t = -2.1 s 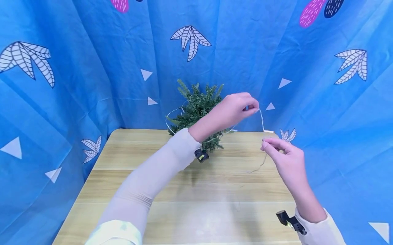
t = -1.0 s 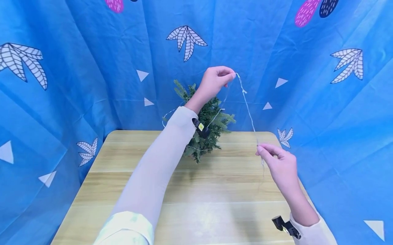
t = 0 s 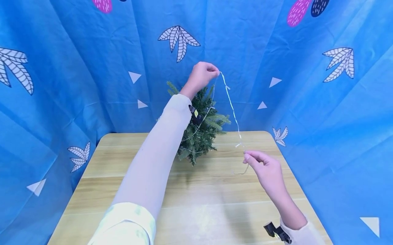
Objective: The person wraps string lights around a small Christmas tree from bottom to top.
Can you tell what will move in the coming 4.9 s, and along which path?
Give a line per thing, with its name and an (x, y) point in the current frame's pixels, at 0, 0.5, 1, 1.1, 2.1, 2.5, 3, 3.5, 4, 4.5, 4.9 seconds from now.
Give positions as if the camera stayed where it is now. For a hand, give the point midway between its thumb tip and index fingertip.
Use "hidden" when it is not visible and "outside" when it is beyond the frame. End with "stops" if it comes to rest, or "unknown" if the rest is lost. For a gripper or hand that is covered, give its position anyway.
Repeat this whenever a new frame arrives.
white string lights: (221, 73) (205, 79) (197, 81) (197, 81) (202, 100) (202, 103) (202, 110) (201, 113) (202, 113) (198, 113) (197, 113)
left hand: (217, 73) (201, 78) (193, 80) (192, 80) (191, 88) (208, 124) (217, 137) (211, 127) (198, 103) (188, 88) (182, 77)
right hand: (243, 154) (241, 153) (246, 147) (247, 148) (241, 148) (236, 148) (230, 149) (223, 152) (212, 158) (211, 156) (208, 156)

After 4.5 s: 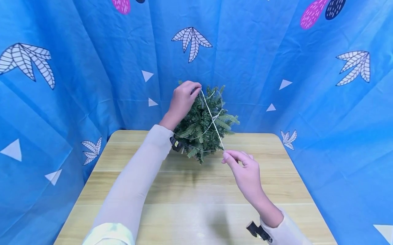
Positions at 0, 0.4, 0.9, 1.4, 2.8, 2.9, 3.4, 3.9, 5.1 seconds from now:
white string lights: (209, 112) (208, 111) (203, 114) (203, 111) (193, 119) (193, 119) (196, 119) (205, 126) (208, 109)
left hand: (199, 87) (194, 76) (188, 77) (188, 72) (177, 90) (176, 91) (182, 106) (199, 124) (204, 110)
right hand: (221, 154) (218, 153) (215, 152) (210, 148) (208, 150) (209, 149) (220, 142) (221, 137) (221, 97)

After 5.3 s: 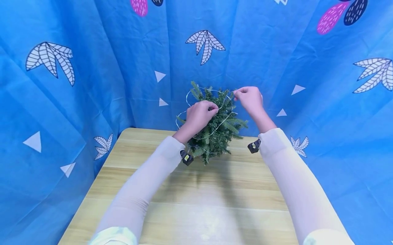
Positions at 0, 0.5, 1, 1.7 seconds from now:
right hand: (232, 93) (227, 87) (222, 89) (217, 103)

